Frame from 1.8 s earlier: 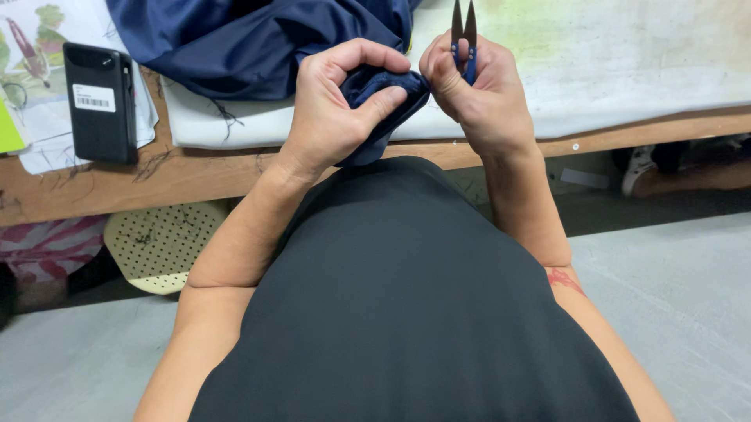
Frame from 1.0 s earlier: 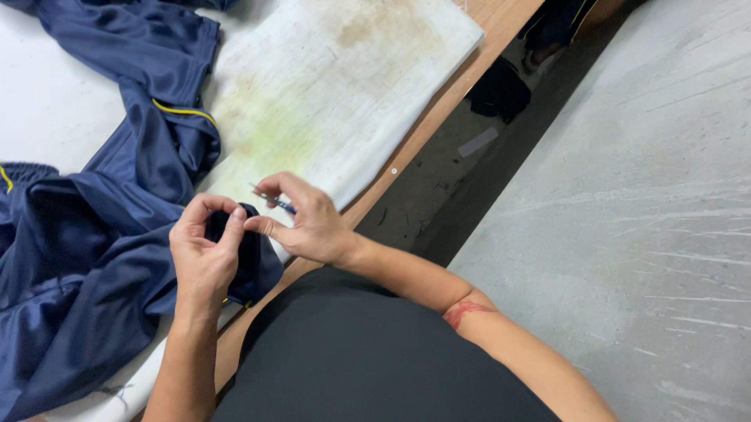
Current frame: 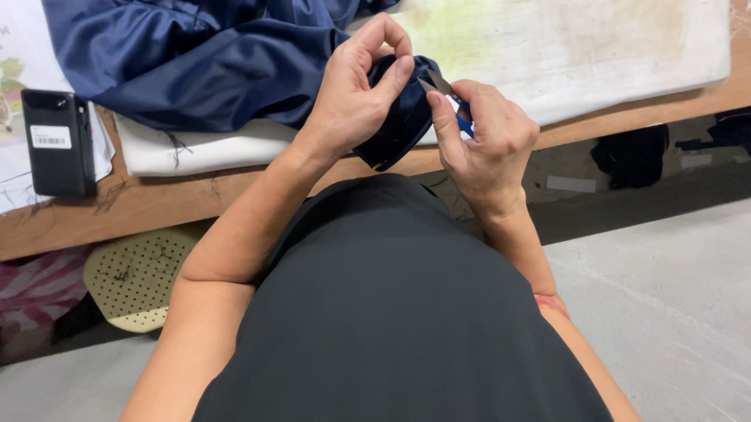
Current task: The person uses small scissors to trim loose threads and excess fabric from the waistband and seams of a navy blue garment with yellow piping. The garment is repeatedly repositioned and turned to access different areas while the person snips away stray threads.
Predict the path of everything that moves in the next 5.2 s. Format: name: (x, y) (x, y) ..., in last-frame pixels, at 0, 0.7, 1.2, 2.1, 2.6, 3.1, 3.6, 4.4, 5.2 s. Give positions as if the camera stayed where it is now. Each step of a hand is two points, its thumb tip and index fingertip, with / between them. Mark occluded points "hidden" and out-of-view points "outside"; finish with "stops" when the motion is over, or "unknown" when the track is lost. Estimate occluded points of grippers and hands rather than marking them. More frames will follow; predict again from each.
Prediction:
navy pants with yellow piping: (241, 64) (244, 83) (327, 84) (261, 70) (324, 42) (273, 63) (268, 69) (263, 81) (258, 78)
blue-handled thread snips: (449, 100) (453, 69) (478, 76) (452, 110) (468, 148) (558, 95) (476, 96) (465, 91) (590, 96)
left hand: (413, 60)/(403, 63) (371, 20)/(378, 35) (322, 12)/(333, 31) (420, 119)/(433, 99) (407, 120)/(423, 74) (416, 130)/(434, 76) (416, 114)/(423, 113) (397, 65)/(405, 62) (407, 90)/(413, 54)
right hand: (430, 89)/(452, 87) (435, 77)/(434, 91) (468, 82)/(455, 89) (432, 95)/(444, 98) (452, 158)/(450, 158) (526, 84)/(506, 88) (448, 101)/(445, 101) (438, 103)/(431, 102) (551, 62)/(547, 56)

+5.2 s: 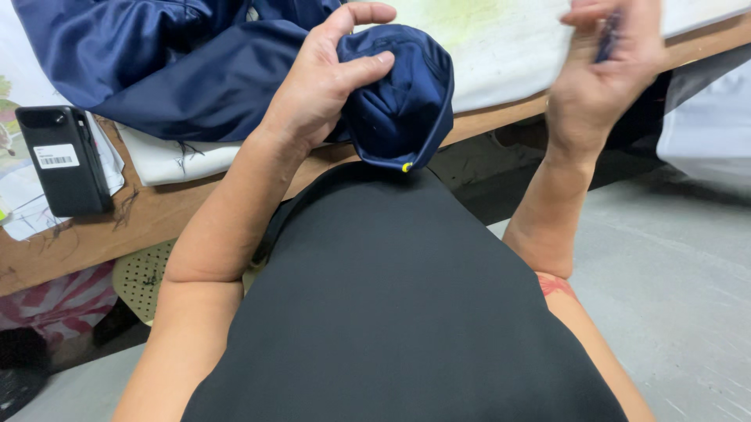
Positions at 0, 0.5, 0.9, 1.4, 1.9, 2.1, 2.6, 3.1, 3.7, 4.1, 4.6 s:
navy pants with yellow piping: (223, 70) (220, 74) (234, 77) (242, 75) (241, 77) (235, 82) (243, 81) (246, 78) (272, 72) (259, 79) (237, 86)
blue-handled thread snips: (608, 38) (534, 55) (456, 37) (491, 12) (429, 100) (482, 45) (551, 32) (534, 77) (449, 112) (453, 94) (432, 100)
left hand: (390, 60)/(392, 16) (382, 45)/(392, 13) (405, 74)/(399, 22) (363, 94)/(373, 84) (354, 83)/(366, 59) (350, 72)/(351, 45) (409, 98)/(417, 80) (376, 78)/(386, 66) (334, 102)/(325, 78) (341, 123)/(314, 62) (354, 118)/(329, 65)
right hand: (557, 1)/outside (481, 61)/(484, 80) (412, 58)/(419, 57) (473, 12)/(460, 40) (387, 84)/(396, 62) (413, 54)/(423, 55) (494, 37)/(493, 47) (500, 68)/(492, 36) (403, 116)/(423, 117) (409, 118)/(422, 113) (391, 113)/(410, 88)

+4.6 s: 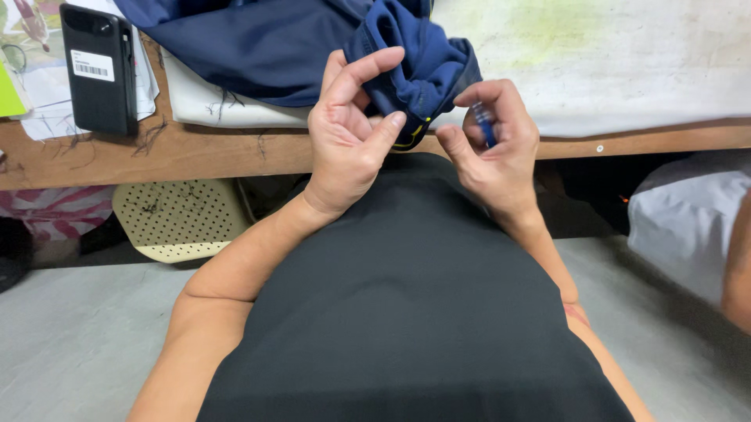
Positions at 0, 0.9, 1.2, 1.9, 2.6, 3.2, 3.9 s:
navy pants with yellow piping: (293, 47) (295, 46) (297, 46) (304, 50) (281, 60) (324, 50) (315, 12)
blue-handled thread snips: (483, 123) (476, 120) (458, 133) (498, 120) (550, 58) (498, 125) outside
left hand: (401, 117)/(396, 56) (412, 123)/(384, 36) (415, 117)/(382, 31) (409, 127)/(378, 41) (376, 135)/(341, 52) (278, 95)/(245, 34) outside
right hand: (438, 123)/(465, 104) (473, 128)/(463, 129) (445, 126)/(450, 142) (506, 105)/(479, 139) (501, 58)/(489, 91) (484, 129)/(481, 113) outside

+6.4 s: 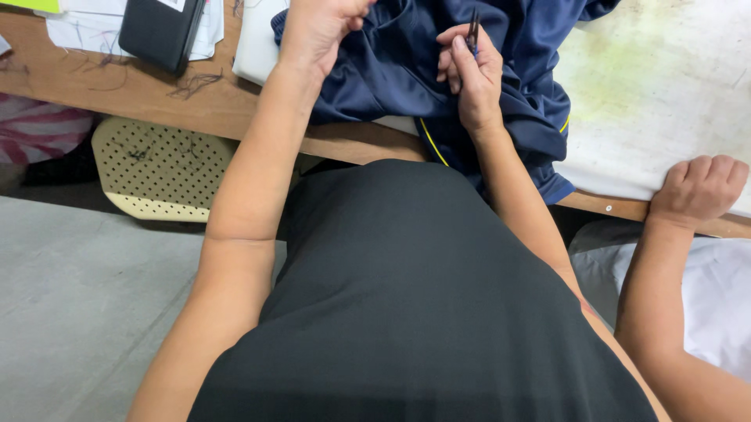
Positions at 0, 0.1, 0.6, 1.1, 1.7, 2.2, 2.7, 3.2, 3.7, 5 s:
navy pants with yellow piping: (422, 64) (417, 62) (423, 64) (412, 67) (411, 66) (435, 51) (476, 92) (458, 100) (479, 95) (473, 64)
blue-handled thread snips: (473, 38) (472, 33) (470, 37) (435, 11) hidden hidden (606, 99) (513, 64) hidden (464, 92)
right hand: (459, 32)/(444, 33) (461, 29)/(441, 32) (456, 29)/(438, 35) (426, 17)/(443, 9) outside outside (581, 105)/(592, 101) (477, 72)/(476, 84) (477, 257)/(485, 252) (457, 95)/(475, 93)

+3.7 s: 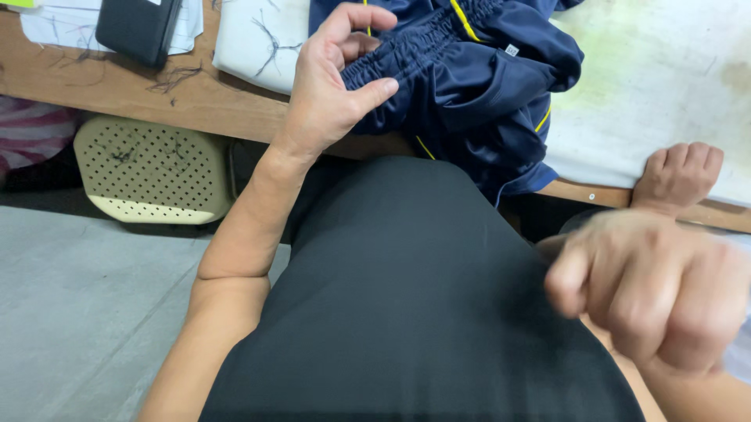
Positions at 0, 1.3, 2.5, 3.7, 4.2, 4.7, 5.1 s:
navy pants with yellow piping: (458, 82) (448, 50) (463, 65) (440, 56) (454, 56) (455, 52) (453, 46)
blue-handled thread snips: hidden (442, 80) (420, 61) (446, 73) (424, 88) (407, 78) (427, 71)
left hand: (397, 82)/(390, 26) (390, 75)/(389, 37) (392, 83)/(371, 32) (400, 79)/(390, 48) (371, 41)/(356, 51) (372, 46)/(368, 56) (365, 41)/(364, 55)
right hand: (462, 250)/(470, 244) (434, 83)/(453, 80) (400, 52)/(414, 39) (447, 79)/(450, 82) (406, 86)/(436, 88) (393, 80)/(424, 82) (408, 71)/(436, 76)

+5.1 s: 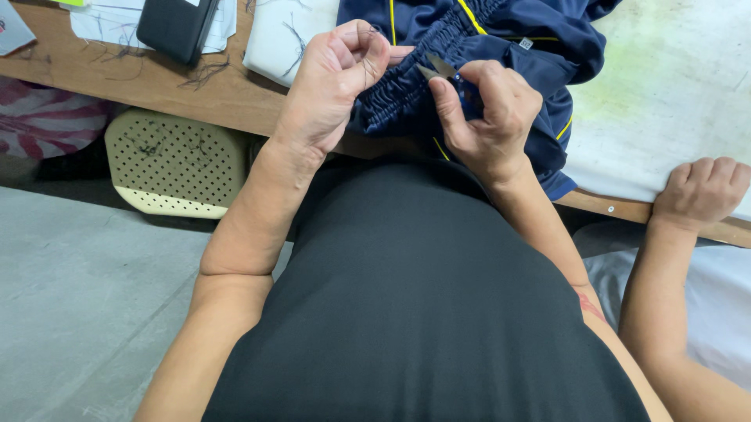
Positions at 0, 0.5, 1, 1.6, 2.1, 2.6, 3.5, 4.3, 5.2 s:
navy pants with yellow piping: (475, 53) (453, 79) (470, 53) (431, 64) (457, 38) (441, 90) (444, 94) (466, 85) (502, 85)
blue-handled thread snips: (448, 76) (454, 38) (425, 67) (407, 67) (391, 66) (509, 36) (497, 84) (642, 45) hidden
left hand: (390, 46)/(389, 59) (371, 32)/(364, 41) (346, 21)/(344, 39) (319, 20)/(322, 38) (346, 28)/(338, 38) unknown
right hand: (430, 76)/(457, 81) (436, 30)/(453, 40) (407, 68)/(440, 62) (532, 35)/(515, 38) (385, 76)/(417, 68) (488, 32)/(493, 27) (476, 64)/(477, 63) (625, 51)/(608, 64) (557, 83)/(564, 63)

